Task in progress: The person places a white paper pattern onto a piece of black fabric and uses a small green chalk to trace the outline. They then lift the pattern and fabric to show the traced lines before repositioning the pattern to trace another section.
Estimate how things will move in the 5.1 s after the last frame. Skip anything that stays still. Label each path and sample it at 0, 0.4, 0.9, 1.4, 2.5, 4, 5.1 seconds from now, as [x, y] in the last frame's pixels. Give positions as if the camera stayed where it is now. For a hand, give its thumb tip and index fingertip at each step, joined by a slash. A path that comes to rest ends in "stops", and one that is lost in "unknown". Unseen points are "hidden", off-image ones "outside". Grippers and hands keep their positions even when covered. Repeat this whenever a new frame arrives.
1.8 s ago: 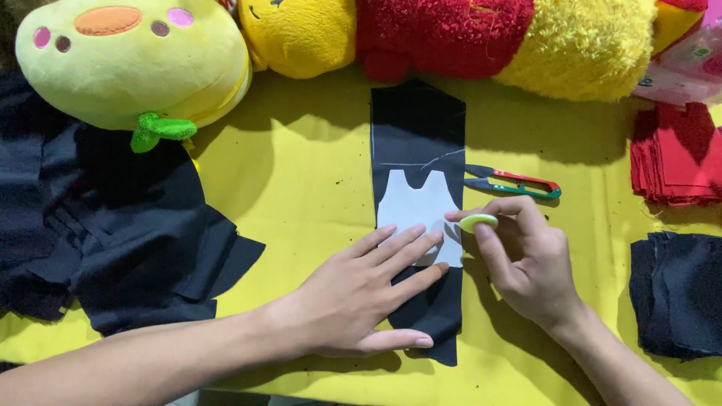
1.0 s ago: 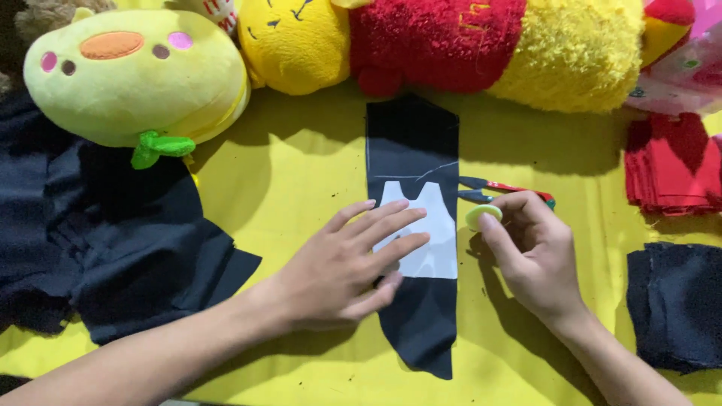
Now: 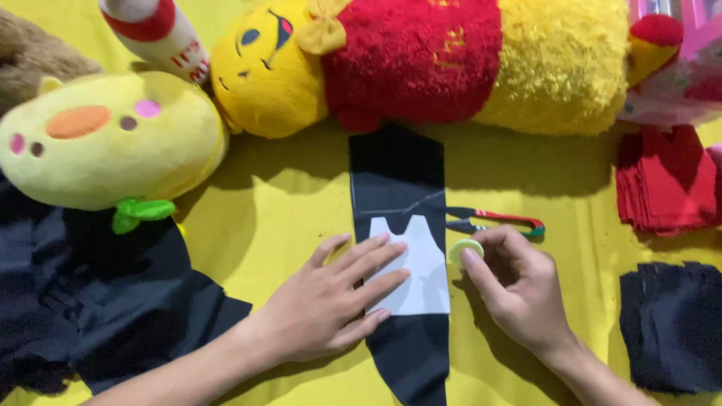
small round green chalk: [466, 254] [470, 253] [474, 254] [469, 262] [472, 258] [463, 289] [451, 246]
left hand: [388, 316]/[406, 275] [398, 333]/[411, 279] [397, 340]/[418, 286] [367, 300]/[403, 286] [375, 310]/[412, 282] [396, 336]/[429, 295] [408, 354]/[425, 295]
right hand: [464, 255]/[469, 255] [466, 257]/[469, 245] [473, 257]/[476, 245] [468, 262]/[470, 244] [470, 259]/[474, 240] [462, 281]/[459, 281] [448, 240]/[445, 234]

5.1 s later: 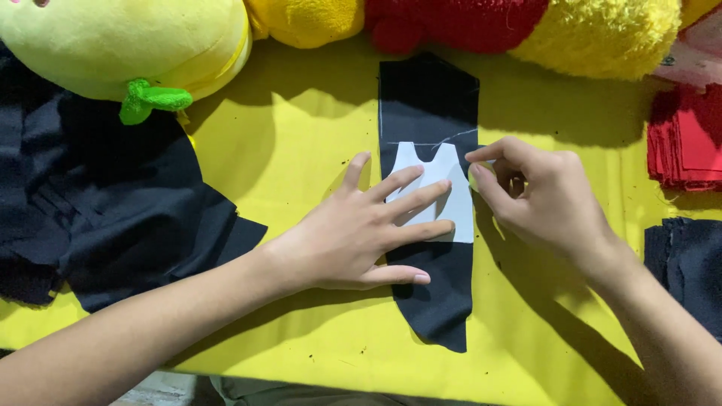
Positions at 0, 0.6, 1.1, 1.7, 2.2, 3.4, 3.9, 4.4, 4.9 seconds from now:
small round green chalk: [478, 178] [463, 141] [461, 152] [458, 136] [444, 136] [429, 157] [420, 153] [417, 148] [462, 147]
left hand: [429, 281]/[447, 227] [427, 281]/[446, 225] [427, 281]/[447, 224] [434, 292]/[451, 224] [433, 294]/[453, 222] [430, 298]/[454, 225] [430, 302]/[457, 224] [431, 301]/[453, 225] [432, 293]/[453, 221]
right hand: [475, 171]/[472, 166] [461, 139]/[456, 136] [462, 152]/[471, 145] [460, 136]/[463, 132] [449, 132]/[446, 129] [449, 176]/[430, 165] [423, 146]/[421, 151] [415, 133]/[412, 135] [459, 138]/[462, 134]

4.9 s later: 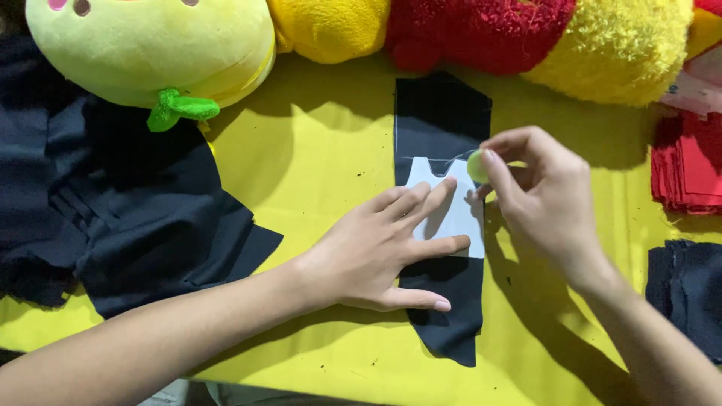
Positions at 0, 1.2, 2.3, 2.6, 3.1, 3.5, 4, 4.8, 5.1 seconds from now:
small round green chalk: [481, 166] [481, 178] [438, 156] [428, 152] [415, 154] [411, 155] [422, 150] hidden hidden
left hand: [449, 309]/[469, 238] [446, 290]/[445, 225] [446, 292]/[452, 211] [443, 294]/[451, 214] [444, 294]/[451, 217] [444, 291]/[448, 215] [445, 288]/[452, 214] [445, 289]/[450, 216] [443, 287]/[445, 217]
right hand: [479, 158]/[481, 154] [485, 169]/[488, 167] [434, 149]/[433, 144] [424, 150]/[425, 144] [415, 154]/[411, 150] [420, 158]/[412, 152] [431, 149]/[421, 146] [423, 167]/[417, 160] [420, 167]/[413, 165]

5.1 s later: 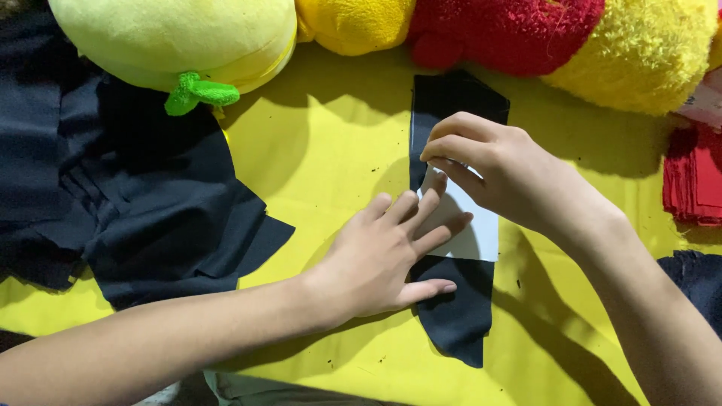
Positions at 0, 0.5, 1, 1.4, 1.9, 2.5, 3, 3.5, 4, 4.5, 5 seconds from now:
small round green chalk: hidden hidden hidden [498, 164] [485, 228] [484, 227] [485, 224] [489, 164] [483, 164] [473, 174] [463, 178]
left hand: [453, 288]/[458, 217] [451, 289]/[464, 216] [450, 289]/[462, 215] [456, 287]/[471, 210] [447, 274]/[453, 216] [410, 214]/[443, 178] [419, 240]/[441, 204] [433, 253]/[454, 206] [432, 253]/[452, 203] [432, 254]/[456, 204] [430, 254]/[450, 204]
right hand: [437, 166]/[431, 164] [431, 191]/[422, 195] [408, 200]/[407, 198] [511, 157]/[511, 152] [500, 229]/[495, 219] [496, 229]/[490, 219] [500, 226]/[486, 218] [497, 168]/[495, 159] [498, 171]/[490, 167] [486, 183]/[477, 170] [474, 183]/[466, 173]

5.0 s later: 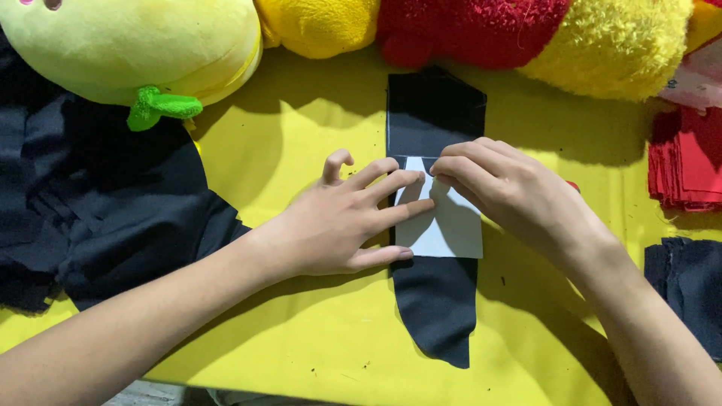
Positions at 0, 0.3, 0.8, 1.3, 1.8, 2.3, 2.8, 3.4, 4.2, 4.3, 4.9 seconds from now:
small round green chalk: [438, 177] [434, 172] [432, 164] [463, 151] [461, 212] [443, 216] hidden hidden [417, 221] [416, 220] [391, 223]
left hand: [409, 256]/[427, 203] [409, 257]/[428, 202] [410, 260]/[433, 202] [411, 257]/[432, 204] [395, 206]/[411, 197] [404, 246]/[424, 185] [401, 249]/[427, 152] [394, 250]/[426, 146] [385, 196]/[425, 165] [391, 196]/[426, 162] [401, 198]/[411, 162]
right hand: [449, 182]/[441, 171] [444, 173]/[439, 166] [434, 159]/[437, 158] [469, 134]/[463, 138] [467, 207]/[465, 201] [451, 215]/[453, 209] [421, 227]/[400, 212] [418, 216]/[397, 212] [435, 223]/[430, 218] [434, 223]/[427, 219] [427, 237]/[399, 233]

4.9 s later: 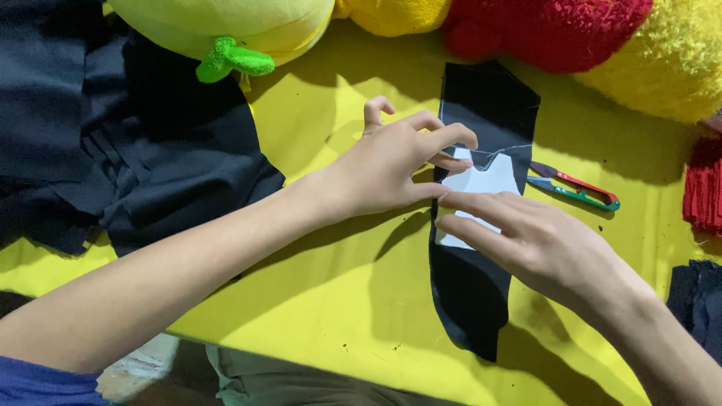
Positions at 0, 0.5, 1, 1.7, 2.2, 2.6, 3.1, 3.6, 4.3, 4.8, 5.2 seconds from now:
small round green chalk: [444, 211] [440, 208] [441, 205] [439, 261] [517, 245] [530, 252] [520, 254] [540, 233] [568, 204] [571, 201] [561, 205]
left hand: [452, 189]/[470, 153] [448, 185]/[464, 160] [446, 180]/[460, 167] [449, 188]/[465, 169] [456, 233]/[472, 175] [461, 234]/[478, 171] [459, 235]/[475, 174] [446, 224]/[470, 179] [463, 220]/[482, 180] [474, 246]/[495, 224] [481, 263]/[508, 230]
right hand: [479, 229]/[453, 222] [483, 233]/[452, 218] [480, 228]/[449, 214] [471, 290]/[446, 274] [529, 254]/[523, 239] [539, 261]/[535, 248] [554, 266]/[527, 248] [437, 253]/[421, 248] [571, 201]/[571, 201] [578, 194]/[576, 192] [569, 195]/[568, 194]

